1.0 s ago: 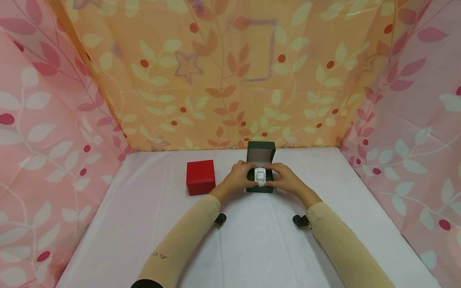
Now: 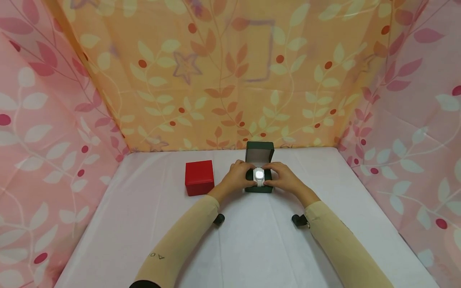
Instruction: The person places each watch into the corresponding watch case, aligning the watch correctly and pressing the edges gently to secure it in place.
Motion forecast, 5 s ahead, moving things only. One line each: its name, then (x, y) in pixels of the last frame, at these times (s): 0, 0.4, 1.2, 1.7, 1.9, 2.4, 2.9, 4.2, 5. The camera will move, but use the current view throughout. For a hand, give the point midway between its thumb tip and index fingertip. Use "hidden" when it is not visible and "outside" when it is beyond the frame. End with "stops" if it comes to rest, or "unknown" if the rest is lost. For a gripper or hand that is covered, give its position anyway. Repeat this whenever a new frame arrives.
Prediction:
left hand: (255, 177) (256, 177) (255, 174) (252, 169) (250, 165) (246, 156) (248, 147) stops
right hand: (263, 176) (262, 176) (265, 175) (271, 172) (274, 170) (279, 162) (282, 152) (273, 148) (272, 150)

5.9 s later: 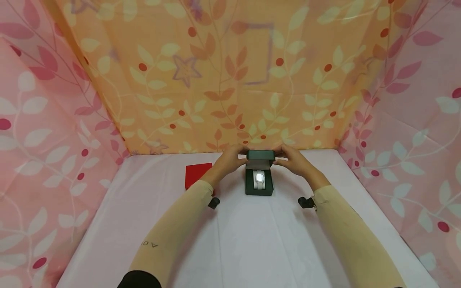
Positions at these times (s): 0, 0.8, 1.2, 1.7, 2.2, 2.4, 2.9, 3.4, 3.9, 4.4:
left hand: (250, 157) (249, 163) (249, 167) (249, 169) (249, 173) stops
right hand: (273, 159) (273, 166) (273, 168) (274, 171) (275, 174) stops

